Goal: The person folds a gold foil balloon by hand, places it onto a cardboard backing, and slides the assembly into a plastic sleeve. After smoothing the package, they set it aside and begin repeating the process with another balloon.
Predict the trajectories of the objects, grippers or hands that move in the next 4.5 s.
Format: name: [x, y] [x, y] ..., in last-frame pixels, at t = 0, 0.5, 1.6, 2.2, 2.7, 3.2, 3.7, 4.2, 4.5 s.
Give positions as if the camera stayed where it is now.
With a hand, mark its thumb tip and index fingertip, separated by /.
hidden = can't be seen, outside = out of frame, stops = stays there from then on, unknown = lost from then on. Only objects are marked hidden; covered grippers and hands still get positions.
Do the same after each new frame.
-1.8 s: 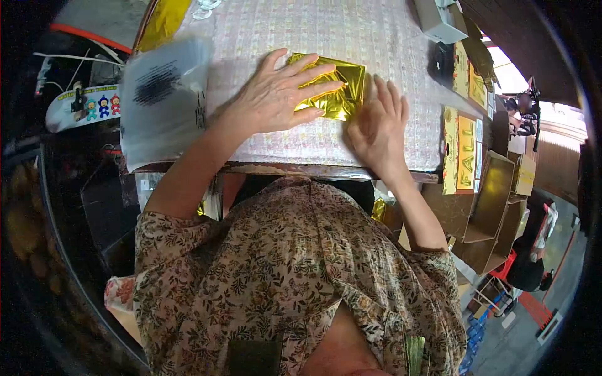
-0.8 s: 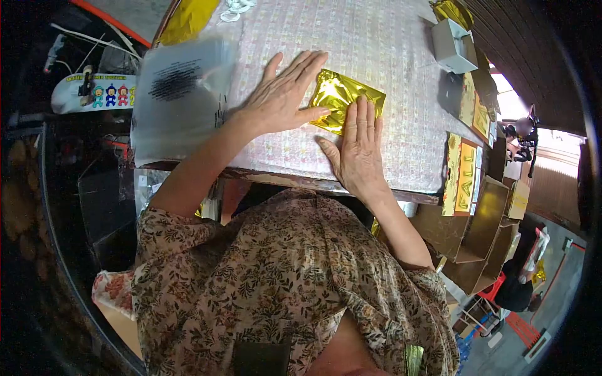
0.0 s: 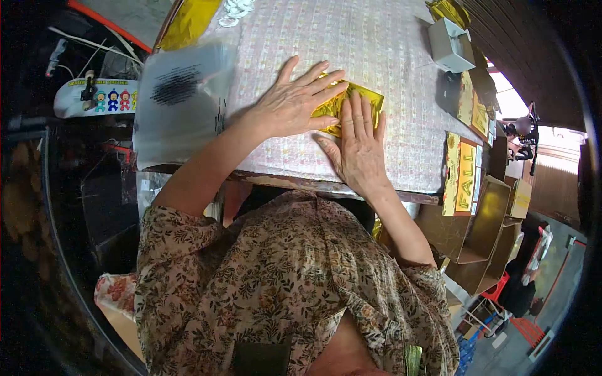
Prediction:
folded gold foil balloon: [346, 106] [352, 111] [354, 111] [350, 110] [351, 113] [315, 142] [328, 174] [347, 179] [364, 179]
left hand: [334, 121]/[343, 84] [344, 119]/[355, 81] [337, 122]/[354, 87] [314, 130]/[317, 124] [329, 121]/[337, 112] [290, 124]/[299, 109] [311, 154]/[308, 145] [329, 158]/[315, 165] [344, 158]/[332, 166]
right hand: [318, 139]/[349, 98] [321, 140]/[350, 99] [352, 142]/[350, 117] [348, 150]/[352, 127] [343, 136]/[352, 131] [338, 148]/[328, 152] [379, 148]/[370, 149] [396, 146]/[391, 153] [417, 150]/[409, 158]

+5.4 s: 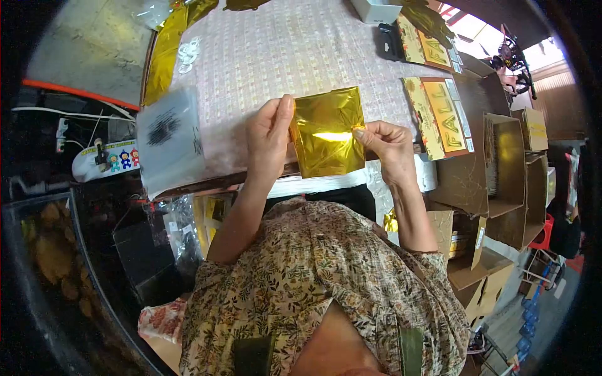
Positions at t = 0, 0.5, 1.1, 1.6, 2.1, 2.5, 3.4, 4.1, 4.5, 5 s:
folded gold foil balloon: [327, 133] [423, 145] [476, 157] [478, 165] [473, 164] [425, 99] [322, 101] [312, 113] [319, 114] [328, 99]
cardboard backing card: [426, 45] [426, 45] [426, 45] [432, 45] [462, 42] [417, 82] [328, 96] [318, 110] [323, 113] [334, 100]
left hand: [288, 100]/[295, 117] [373, 75]/[375, 79] [415, 61]/[416, 57] [430, 54]/[426, 57] [463, 12]/[458, 10] [409, 11]/[407, 8] [304, 113]/[307, 93] [286, 133]/[289, 113] [291, 147]/[292, 120] [224, 99]/[227, 89]
right hand: [355, 133]/[354, 135] [445, 152]/[445, 153] [492, 168]/[488, 172] [492, 178]/[488, 181] [488, 178]/[483, 173] [457, 115]/[453, 115] [368, 87]/[372, 78] [344, 108]/[340, 107] [352, 122]/[348, 118] [355, 109]/[351, 102]

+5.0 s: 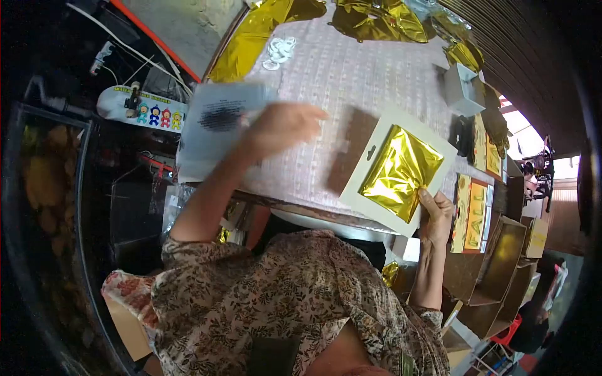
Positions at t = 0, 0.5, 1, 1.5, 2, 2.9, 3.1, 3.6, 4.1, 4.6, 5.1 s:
folded gold foil balloon: [402, 172] [399, 172] [408, 178] [409, 189] [406, 187] [416, 190] [413, 190] [413, 212] [409, 212] [406, 211] [398, 209]
cardboard backing card: [399, 169] [398, 167] [406, 174] [407, 184] [403, 184] [408, 188] [412, 190] [413, 208] [408, 208] [405, 208] [396, 207]
small white ribbon coil: hidden [283, 47] [324, 120] [322, 120] [342, 122] hidden hidden hidden hidden hidden hidden
left hand: [315, 128]/[318, 118] [290, 51]/[284, 46] [317, 119]/[329, 111] [316, 107]/[323, 110] [335, 122]/[332, 120] [378, 165]/[382, 147] [384, 191]/[387, 189] [359, 207]/[355, 202] [433, 113]/[429, 108] [441, 172]/[440, 167] [422, 170]/[426, 166]
right hand: [420, 192]/[419, 184] [418, 191]/[418, 183] [426, 199]/[426, 188] [428, 210]/[428, 200] [423, 208]/[422, 199] [431, 214]/[429, 204] [429, 214]/[430, 205] [429, 232]/[427, 225] [427, 226]/[424, 221] [425, 224]/[422, 216] [416, 226]/[415, 218]

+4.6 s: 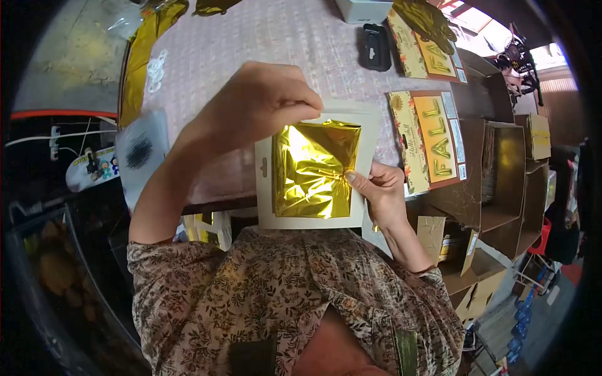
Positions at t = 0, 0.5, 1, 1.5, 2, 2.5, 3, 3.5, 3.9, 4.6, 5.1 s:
folded gold foil balloon: [315, 169] [306, 170] [300, 155] [262, 133] [252, 122] [251, 123] [256, 120] stops
cardboard backing card: [315, 165] [307, 166] [300, 151] [267, 134] [259, 123] stops
thin clear straw: hidden hidden hidden hidden hidden hidden hidden hidden hidden [221, 73] [271, 70]
left hand: [311, 113]/[313, 105] [279, 124]/[286, 116] [199, 184]/[200, 174] [213, 157]/[209, 140] [253, 146]/[243, 106] [262, 146]/[253, 102] [262, 150]/[251, 102] [266, 138]/[258, 97] [275, 138]/[265, 93] [274, 134]/[268, 98] [274, 136]/[269, 97]
right hand: [347, 177]/[342, 167] [337, 182]/[333, 172] [330, 171]/[325, 161] [291, 136]/[288, 133] [278, 121]/[277, 122] [274, 131]/[276, 99] [271, 146]/[266, 104] [271, 148]/[267, 107] [276, 146]/[268, 106] [238, 69]/[238, 64] [274, 55]/[274, 66]

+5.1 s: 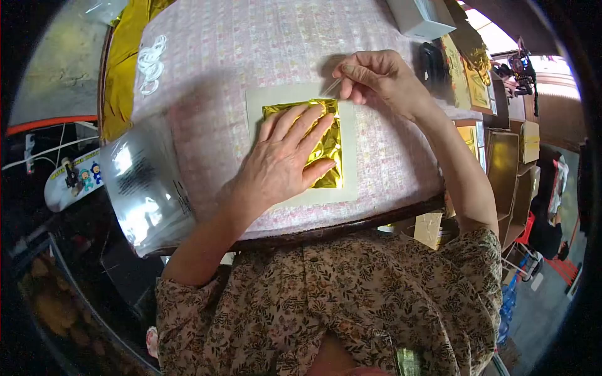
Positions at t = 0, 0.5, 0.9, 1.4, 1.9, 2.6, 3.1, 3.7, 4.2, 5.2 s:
thin clear straw: [334, 85] [326, 89] [324, 88] [322, 90] [337, 87] [386, 55] stops
right hand: [342, 66]/[335, 78] [333, 68]/[330, 83] [323, 68]/[324, 80] [317, 75]/[321, 83] [336, 65]/[340, 79] [347, 130]/[329, 107] [351, 131]/[334, 107] [355, 118]/[361, 121] [336, 98]/[357, 96] [347, 166]/[363, 136]

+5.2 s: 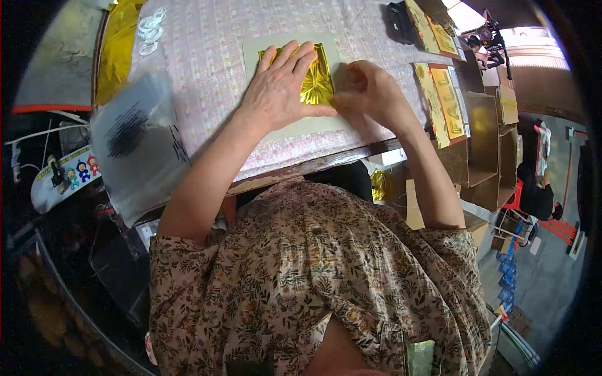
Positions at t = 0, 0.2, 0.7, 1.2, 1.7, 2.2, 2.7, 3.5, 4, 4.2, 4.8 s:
folded gold foil balloon: [303, 78] [304, 80] [305, 78] [320, 92] [345, 104] [348, 108] [379, 88] [363, 89] [373, 75] [374, 78] [349, 91]
cardboard backing card: [296, 85] [297, 86] [299, 83] [318, 95] [344, 105] [348, 109] [375, 94] [360, 97] [372, 80] [373, 82] [345, 94]
clear plastic sleeve: [139, 146] [139, 146] [139, 146] [139, 146] [139, 146] [139, 146] [139, 146] [137, 147] [236, 60] stops
left hand: [332, 116]/[310, 51] [332, 116]/[310, 49] [333, 115]/[308, 46] [296, 6]/outside [347, 16]/[337, 14] [339, 53]/[336, 45] [131, 157]/[128, 148] [119, 159]/[118, 155] [268, 65]/[251, 64] [262, 89]/[242, 77] [260, 92]/[245, 85]
right hand: [338, 96]/[349, 72] [337, 74]/[345, 69] [328, 81]/[343, 93] [354, 104]/[349, 106] [376, 115]/[370, 115] [380, 120]/[374, 120] [407, 109]/[401, 108] [394, 108]/[387, 109] [400, 95]/[394, 93] [400, 96]/[394, 92] [380, 102]/[375, 102]

